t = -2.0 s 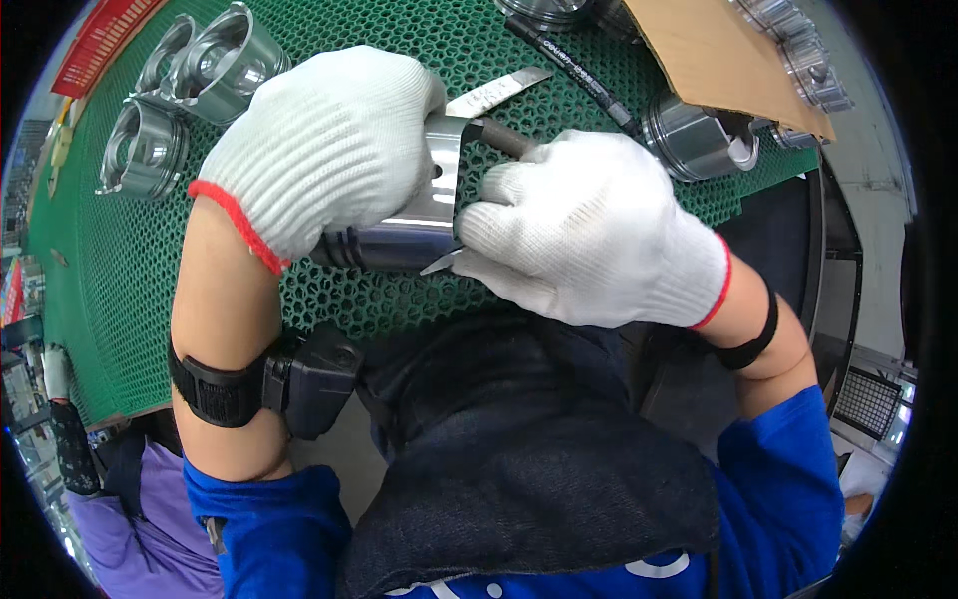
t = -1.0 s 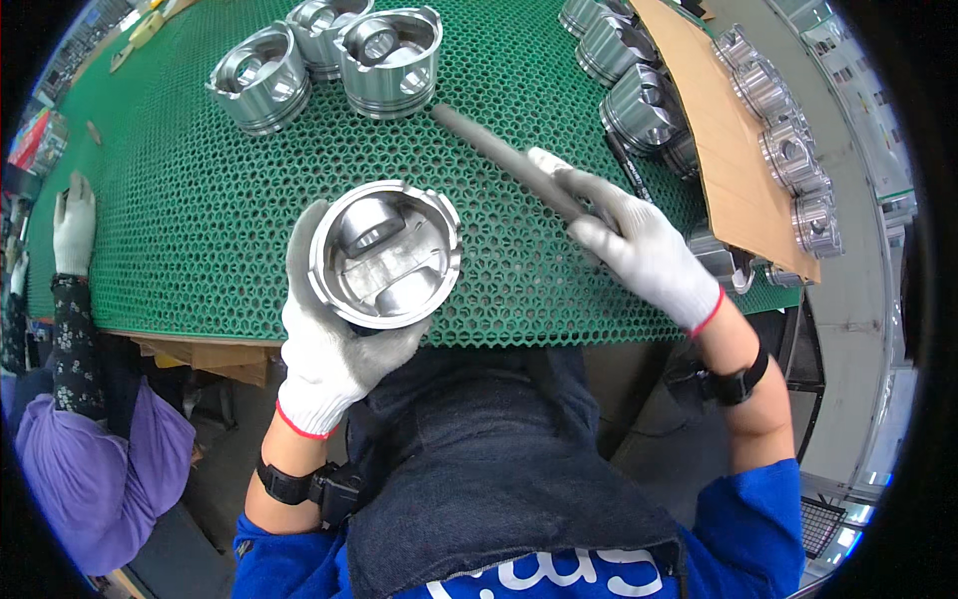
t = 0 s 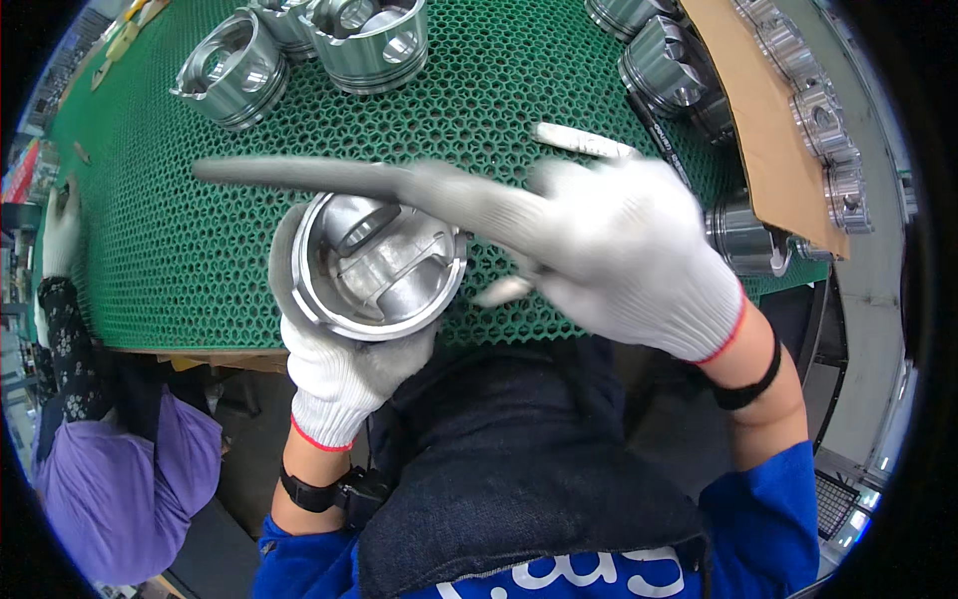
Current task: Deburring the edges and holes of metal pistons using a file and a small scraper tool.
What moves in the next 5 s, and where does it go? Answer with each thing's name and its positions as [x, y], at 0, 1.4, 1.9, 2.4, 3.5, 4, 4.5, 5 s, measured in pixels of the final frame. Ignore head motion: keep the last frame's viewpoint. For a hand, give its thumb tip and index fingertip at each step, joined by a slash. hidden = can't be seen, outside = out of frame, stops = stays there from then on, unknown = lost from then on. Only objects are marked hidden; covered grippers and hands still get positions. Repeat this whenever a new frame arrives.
metal piston: [377, 255] [380, 268] [405, 266] [493, 312] [469, 210] [343, 211] [350, 246] [64, 178]
long metal file: [359, 178] [525, 343] [602, 142] stops
small pointed metal scraper: [501, 292] hidden hidden [524, 331] [560, 368] [587, 284] [604, 218] hidden
left hand: [432, 296]/[336, 206] [349, 219]/[351, 180] [387, 254]/[379, 184] [474, 301]/[508, 230] [451, 178]/[459, 128] [353, 352]/[283, 252] [360, 329]/[355, 281] [185, 109]/[166, 74]
right hand: [526, 235]/[436, 180] [679, 409]/[590, 344] [636, 277]/[637, 187] [539, 346]/[539, 330] [589, 379]/[618, 361] [683, 535]/[689, 506] [606, 239]/[605, 210] [634, 179]/[601, 143]

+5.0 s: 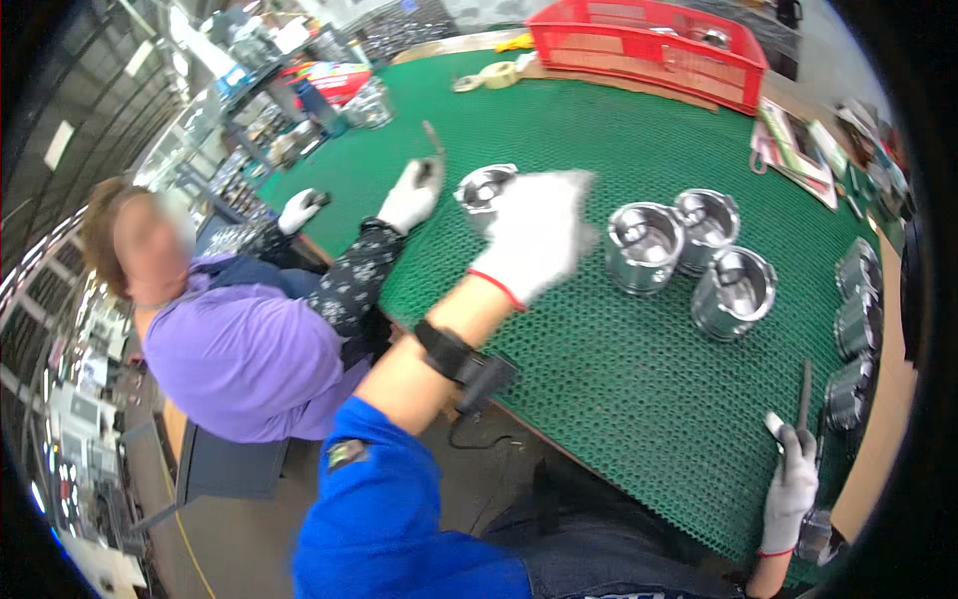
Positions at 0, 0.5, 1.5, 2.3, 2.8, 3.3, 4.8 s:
metal piston: [485, 196] [456, 240] hidden hidden hidden hidden hidden
metal piston: [644, 247] [566, 314] [590, 413] [572, 457] [605, 489] [645, 489] [602, 462]
blade with white taped handle: [775, 427] [766, 437] [744, 459] [745, 455] [702, 521] [708, 504] [802, 381]
left hand: [588, 234]/[586, 192] [589, 357]/[573, 349] [577, 474]/[581, 428] [551, 456]/[558, 431] [574, 482]/[583, 422] [626, 477]/[648, 436] [442, 462]/[595, 418]
right hand: [789, 458]/[787, 425] [765, 424]/[779, 407] [754, 462]/[742, 443] [735, 483]/[757, 444] [731, 528]/[729, 512] [741, 518]/[740, 498] [750, 485]/[751, 460]

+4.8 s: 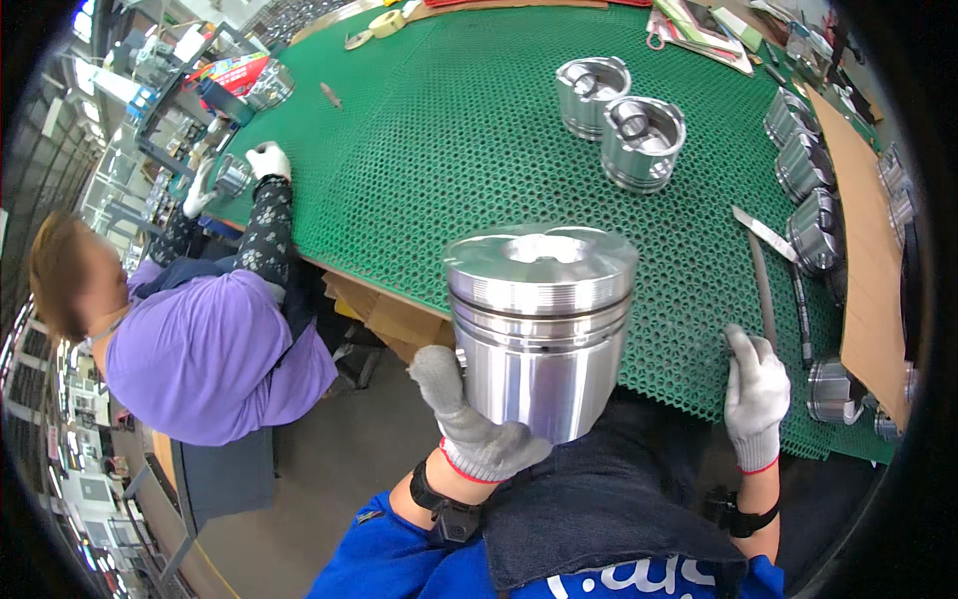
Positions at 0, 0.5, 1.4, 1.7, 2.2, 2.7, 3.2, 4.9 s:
metal piston: [539, 329] [508, 337] [576, 353] [578, 362] [558, 318] [629, 285] [620, 324] [627, 312]
blade with white taped handle: [768, 235] [756, 225] [686, 371] [671, 380] [773, 280] stops
small pointed metal scraper: hidden hidden [716, 426] [696, 434] [700, 363] [695, 291] [655, 363] hidden
left hand: [363, 363]/[514, 277] [346, 375]/[480, 279] [435, 351]/[577, 282] [429, 354]/[578, 288] [562, 357]/[583, 304] [634, 268]/[623, 249] [613, 397]/[632, 366] [578, 288]/[597, 237]
right hand: [740, 360]/[733, 329] [767, 234]/[771, 207] [713, 392]/[715, 358] [695, 405]/[695, 368] [757, 347]/[752, 312] [724, 336]/[713, 290] [674, 389]/[657, 367] [820, 401]/[789, 377]

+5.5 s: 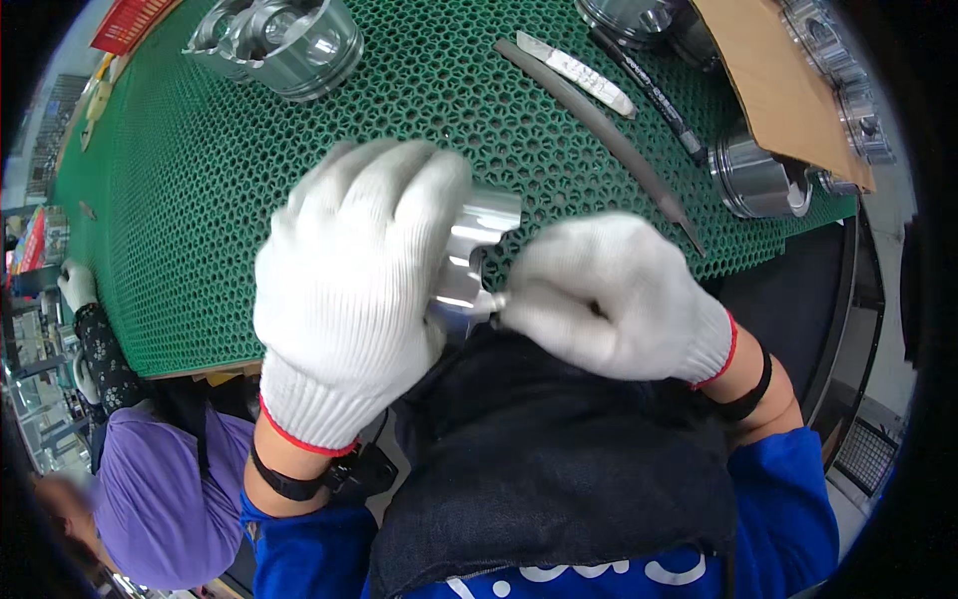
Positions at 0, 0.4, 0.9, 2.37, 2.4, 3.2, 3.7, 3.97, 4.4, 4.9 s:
metal piston: [464, 258] [427, 203] [320, 263] [426, 198] [392, 203] [286, 245] [257, 244] [216, 277] [213, 264] [137, 202]
long metal file: [606, 132] [606, 132] [606, 132] [606, 132] [606, 132] [606, 132] [606, 134] [580, 226] [298, 167] [539, 70]
small pointed metal scraper: [486, 304] [490, 243] [606, 284] [603, 223] [606, 219] [582, 189] [533, 216] [499, 235] [429, 275] hidden
left hand: [452, 247]/[447, 163] [403, 142]/[431, 109] [363, 275]/[240, 242] [412, 161]/[411, 72] [405, 169]/[386, 58] [350, 308]/[339, 256] [347, 234]/[324, 194] [321, 262]/[299, 226] [346, 273]/[321, 234] [151, 208]/[131, 179]
right hand: [509, 311]/[517, 294] [498, 254]/[539, 240] [619, 300]/[613, 309] [580, 249]/[590, 234] [602, 235]/[606, 221] [605, 201]/[581, 169] [662, 222]/[654, 171] [633, 307]/[626, 246] [460, 210]/[350, 183] [569, 262]/[525, 235]

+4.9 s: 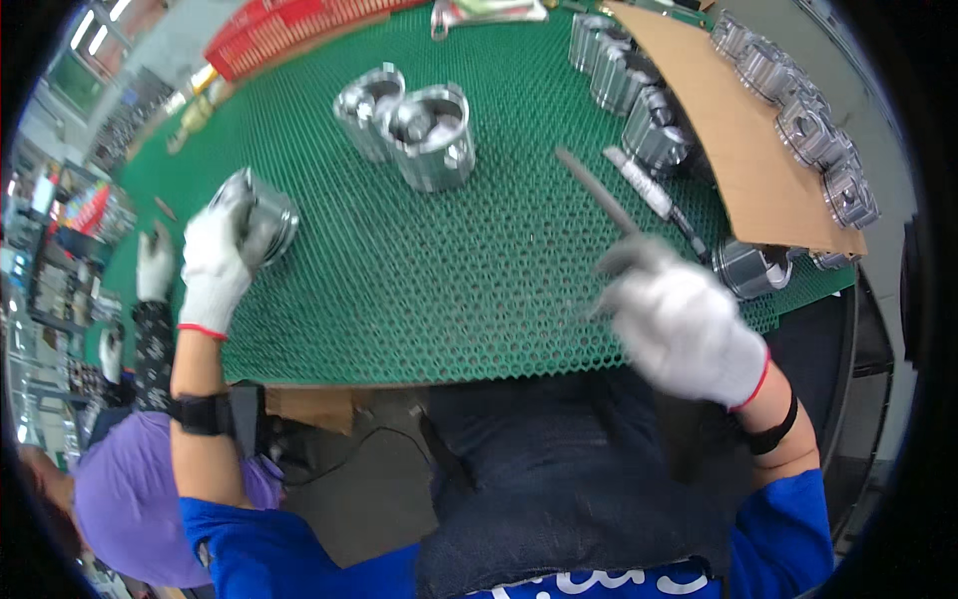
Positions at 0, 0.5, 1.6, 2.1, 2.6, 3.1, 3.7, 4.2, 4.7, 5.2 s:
metal piston: [257, 217] [232, 204] hidden hidden hidden hidden hidden hidden hidden hidden
metal piston: [430, 138] [430, 138] [449, 361] [419, 306] [425, 314] [414, 400] [468, 447] [483, 398] [424, 335] [457, 318]
long metal file: [602, 195] [627, 219] stops
blade with white taped handle: [639, 181] [639, 181] [639, 181] [636, 167] [645, 191] [563, 386] [577, 395] [556, 417] [623, 219] [623, 219]
small pointed metal scraper: hidden hidden [654, 325] [650, 195] [666, 194] hidden hidden [598, 429] [616, 546] [587, 421]
left hand: [261, 229]/[248, 195] [315, 296]/[312, 231] [450, 401]/[452, 373] [349, 362]/[371, 327] [419, 352]/[400, 322] [328, 424]/[351, 347] [361, 494]/[357, 436] [437, 389]/[455, 363] [339, 352]/[398, 306] [503, 374]/[454, 306]

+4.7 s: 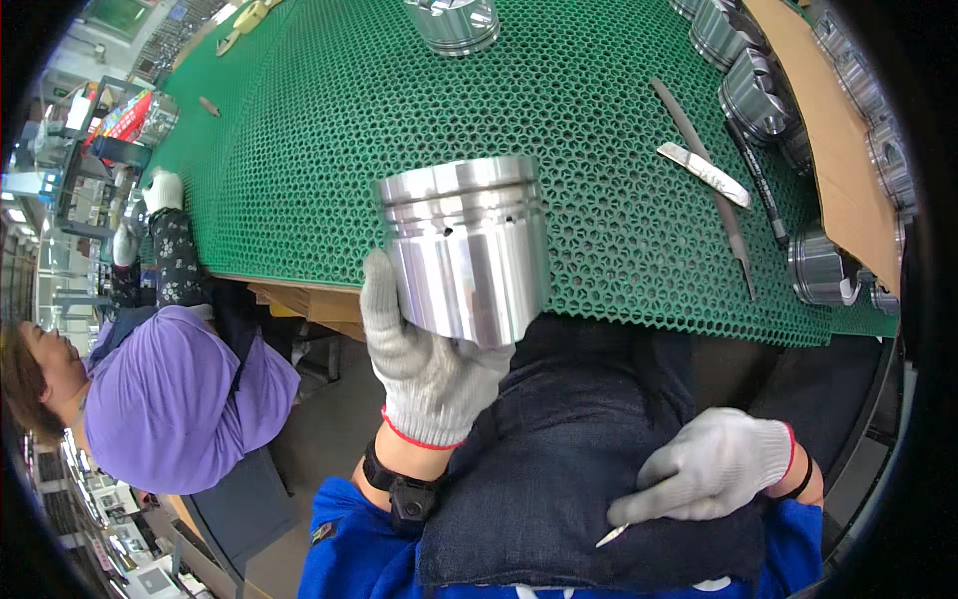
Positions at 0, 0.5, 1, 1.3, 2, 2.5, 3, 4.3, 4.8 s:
metal piston: [463, 250] [496, 230] [523, 207] [526, 219] [514, 217] [513, 194] [524, 201] [605, 248] [583, 213]
small pointed metal scraper: [612, 535] [625, 390] [600, 190] hidden hidden hidden hidden [617, 271] [656, 311]
left hand: [362, 257]/[439, 213] [547, 313]/[503, 222] [500, 169]/[492, 149] [502, 210]/[490, 192] [523, 293]/[496, 263] [506, 256]/[487, 233] [503, 204]/[494, 183] [595, 216]/[613, 171] [579, 178]/[616, 107]
right hand: [670, 515]/[610, 514] [681, 481]/[638, 476] [669, 236]/[621, 185] [615, 232]/[576, 195] [611, 410]/[584, 380] [554, 489]/[551, 464] [611, 219]/[588, 192] [633, 280]/[645, 277] [675, 318]/[700, 315]

